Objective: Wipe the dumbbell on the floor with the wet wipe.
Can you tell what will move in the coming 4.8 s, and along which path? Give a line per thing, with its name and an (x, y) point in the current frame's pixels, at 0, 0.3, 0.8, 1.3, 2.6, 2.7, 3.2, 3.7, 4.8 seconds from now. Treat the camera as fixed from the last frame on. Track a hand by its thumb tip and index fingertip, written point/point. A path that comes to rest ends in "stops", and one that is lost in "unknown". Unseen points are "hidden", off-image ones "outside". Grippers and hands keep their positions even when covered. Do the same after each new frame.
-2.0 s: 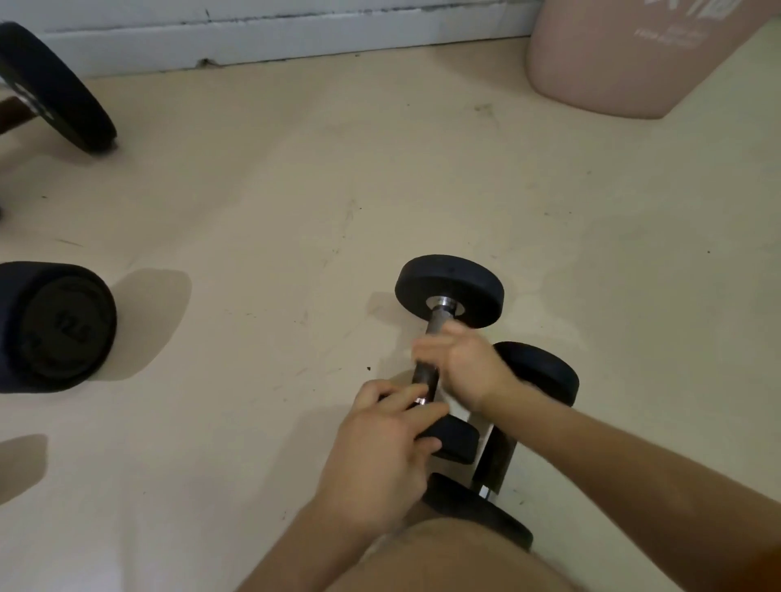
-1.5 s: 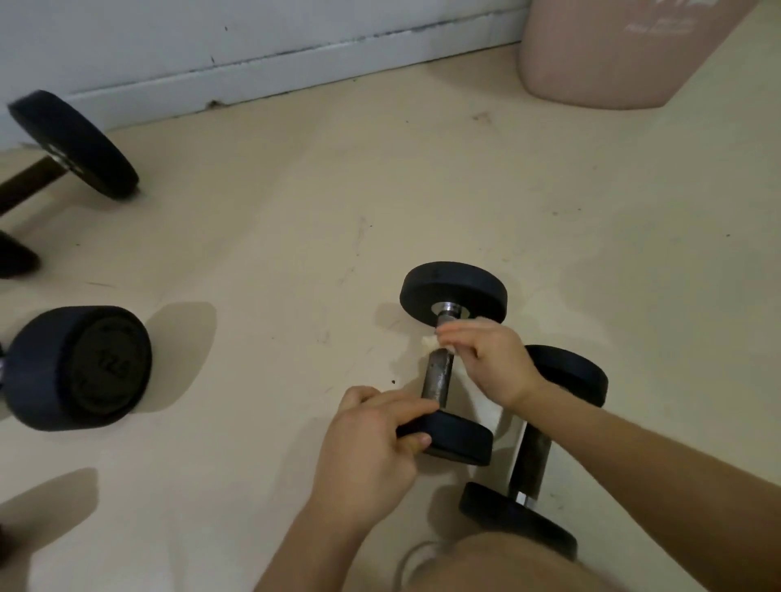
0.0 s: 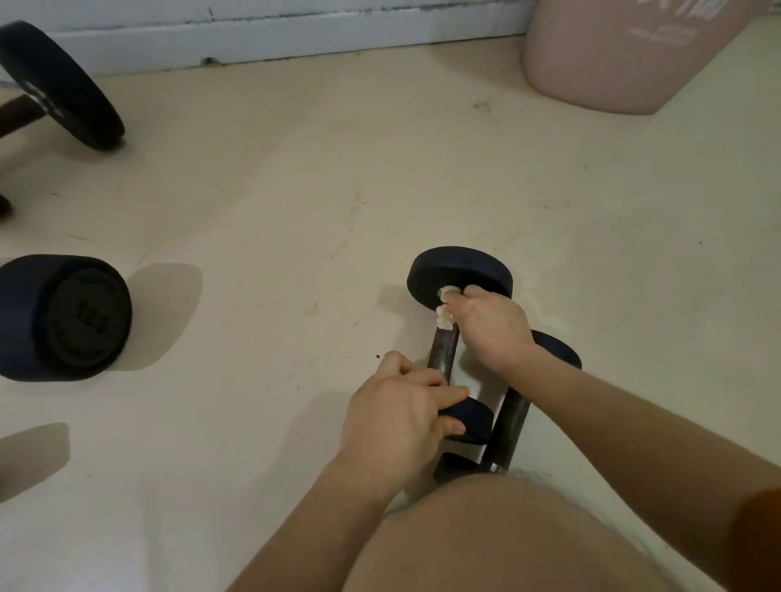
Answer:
stained wet wipe: (445, 315) (437, 357) (458, 323) (456, 298) outside outside outside outside (88, 329)
small black dumbbell: (444, 345) (456, 345) (467, 352) (468, 339) (468, 339) (468, 339) hidden hidden hidden
left hand: (469, 414)/(475, 383) (475, 427)/(475, 385) (466, 446)/(487, 407) (413, 327)/(427, 318) outside outside outside outside (61, 350)/(41, 319)
right hand: (465, 317)/(446, 291) (446, 360)/(452, 370) (471, 336)/(462, 346) (463, 309)/(444, 290) outside outside outside outside (89, 329)/(68, 323)

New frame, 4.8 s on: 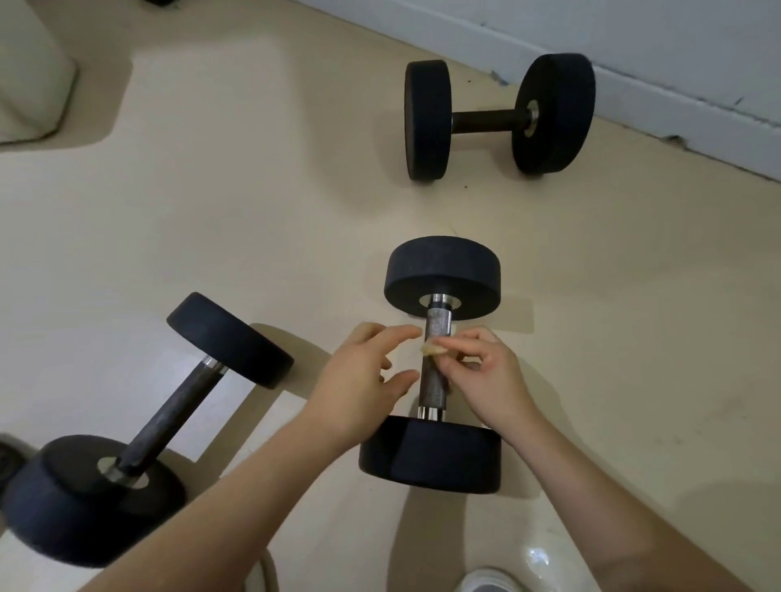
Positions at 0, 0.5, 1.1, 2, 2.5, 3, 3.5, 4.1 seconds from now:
stained wet wipe: (433, 349) (448, 390) (465, 359) (466, 345) (477, 321) (489, 390) (511, 364) (532, 375)
large black dumbbell with silver handle: (434, 364) (455, 358) (476, 362) (464, 374) (476, 365) (496, 363) (518, 370) (539, 371)
left hand: (418, 368)/(425, 330) (463, 448)/(452, 420) (494, 451)/(495, 421) (467, 350)/(468, 344) (507, 487)/(501, 424) (533, 502)/(533, 423) (550, 510)/(564, 430) (576, 524)/(591, 439)
right hand: (434, 349)/(427, 333) (444, 391)/(441, 385) (474, 375)/(463, 364) (473, 358)/(464, 344) (487, 335)/(477, 333) (499, 389)/(485, 385) (519, 362)/(508, 361) (541, 367)/(530, 369)

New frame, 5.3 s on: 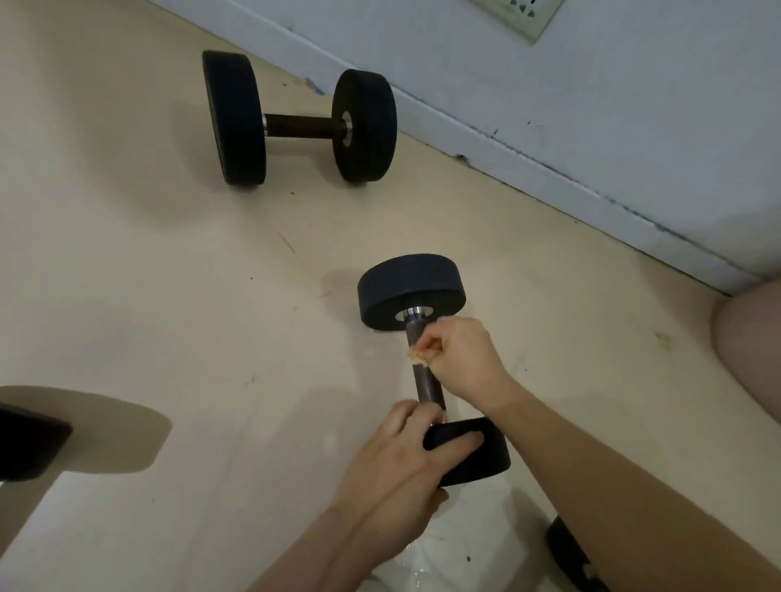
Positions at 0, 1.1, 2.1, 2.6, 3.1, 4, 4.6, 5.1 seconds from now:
stained wet wipe: (417, 358) (463, 395) (482, 326) (506, 377) (495, 339) (543, 320) (464, 46) (342, 132)
large black dumbbell with silver handle: (426, 370) (465, 360) (485, 360) (492, 354) (498, 364) (524, 360) (495, 347) (495, 347)
left hand: (445, 505)/(479, 432) (512, 492)/(521, 460) (537, 473)/(553, 445) (563, 465)/(564, 434) (531, 489)/(568, 433) (575, 428)/(580, 412) (469, 52)/(471, 54) (213, 105)/(270, 96)
right hand: (422, 351)/(417, 353) (462, 395)/(467, 395) (487, 322)/(490, 325) (512, 374)/(514, 375) (503, 334)/(501, 337) (542, 324)/(540, 321) (475, 39)/(460, 34) (342, 117)/(350, 119)

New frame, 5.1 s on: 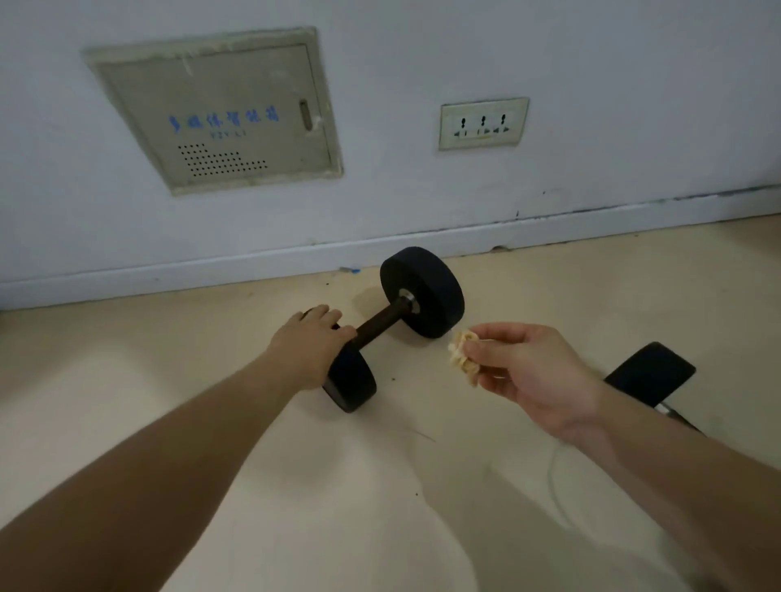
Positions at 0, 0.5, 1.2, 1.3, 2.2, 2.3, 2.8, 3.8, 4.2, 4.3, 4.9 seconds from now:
stained wet wipe: (465, 355) (515, 424) (426, 367) (415, 373) hidden hidden hidden hidden hidden hidden hidden
large black dumbbell with rusty handle: (381, 322) (410, 357) (452, 371) (445, 367) (395, 372) (392, 366) (385, 351) (365, 332) (376, 323) (379, 325) (352, 319)
left hand: (321, 370)/(355, 330) (392, 441)/(408, 434) (422, 456)/(383, 354) (409, 441)/(371, 346) (359, 373)/(343, 327) (351, 365)/(337, 323) (326, 349)/(331, 315) (342, 326)/(300, 296) (322, 309)/(286, 286) (325, 313)/(289, 287) (276, 284)/(269, 277)
right hand: (461, 347)/(460, 337) (510, 416)/(516, 406) (429, 364)/(424, 375) (417, 368)/(407, 369) (406, 344)/(391, 336) (395, 377)/(378, 365) (369, 357)/(356, 357) (372, 351)/(358, 344) (346, 321)/(329, 317) (354, 309)/(342, 310) (328, 320)/(313, 316)

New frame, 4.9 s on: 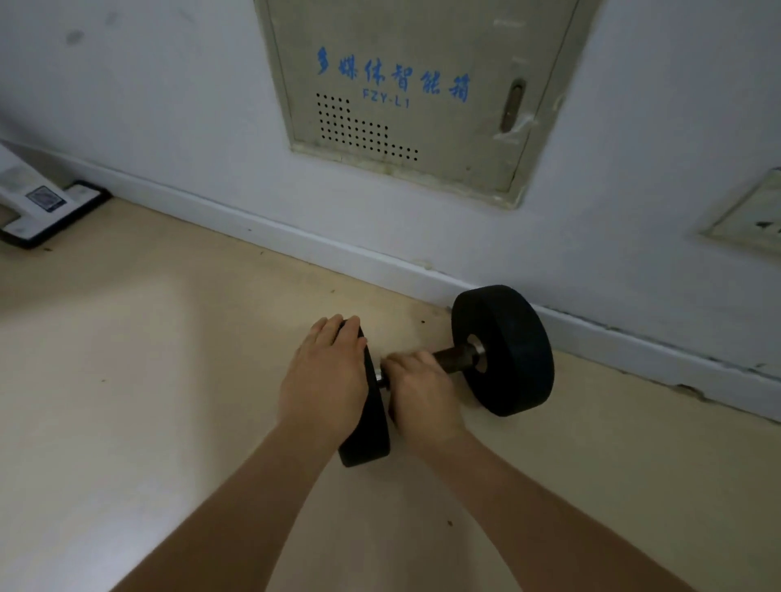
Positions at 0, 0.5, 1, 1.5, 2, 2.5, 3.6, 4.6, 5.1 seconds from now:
large black dumbbell with rusty handle: (432, 364) (423, 358) (424, 347) (427, 376) (439, 421) (451, 449) (474, 518) (459, 463) (490, 570)
left hand: (356, 336)/(353, 313) (359, 391)/(366, 338) (362, 366)/(360, 301) (367, 445)/(372, 361) outside/(395, 510) outside/(415, 505) (428, 546)/(422, 481) (414, 560)/(385, 456) outside/(392, 570)
right hand: (401, 402)/(386, 385) (436, 356)/(425, 338) (385, 383)/(370, 360) (448, 373)/(436, 356) (453, 426)/(436, 407) (478, 435)/(467, 427) (489, 534)/(477, 528) (422, 440)/(411, 433) (496, 520)/(483, 513)

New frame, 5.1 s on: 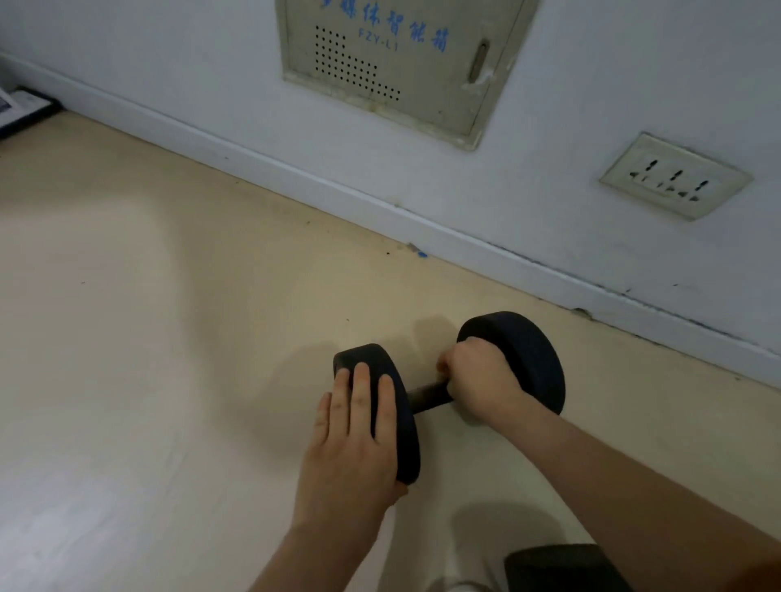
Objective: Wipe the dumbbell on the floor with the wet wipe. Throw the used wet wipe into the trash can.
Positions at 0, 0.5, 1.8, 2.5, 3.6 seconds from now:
large black dumbbell with rusty handle: (442, 393) (460, 389) hidden hidden hidden
left hand: (407, 517)/(373, 396) (425, 445)/(399, 386) unknown
right hand: (446, 376)/(436, 375) (489, 383)/(478, 378) unknown

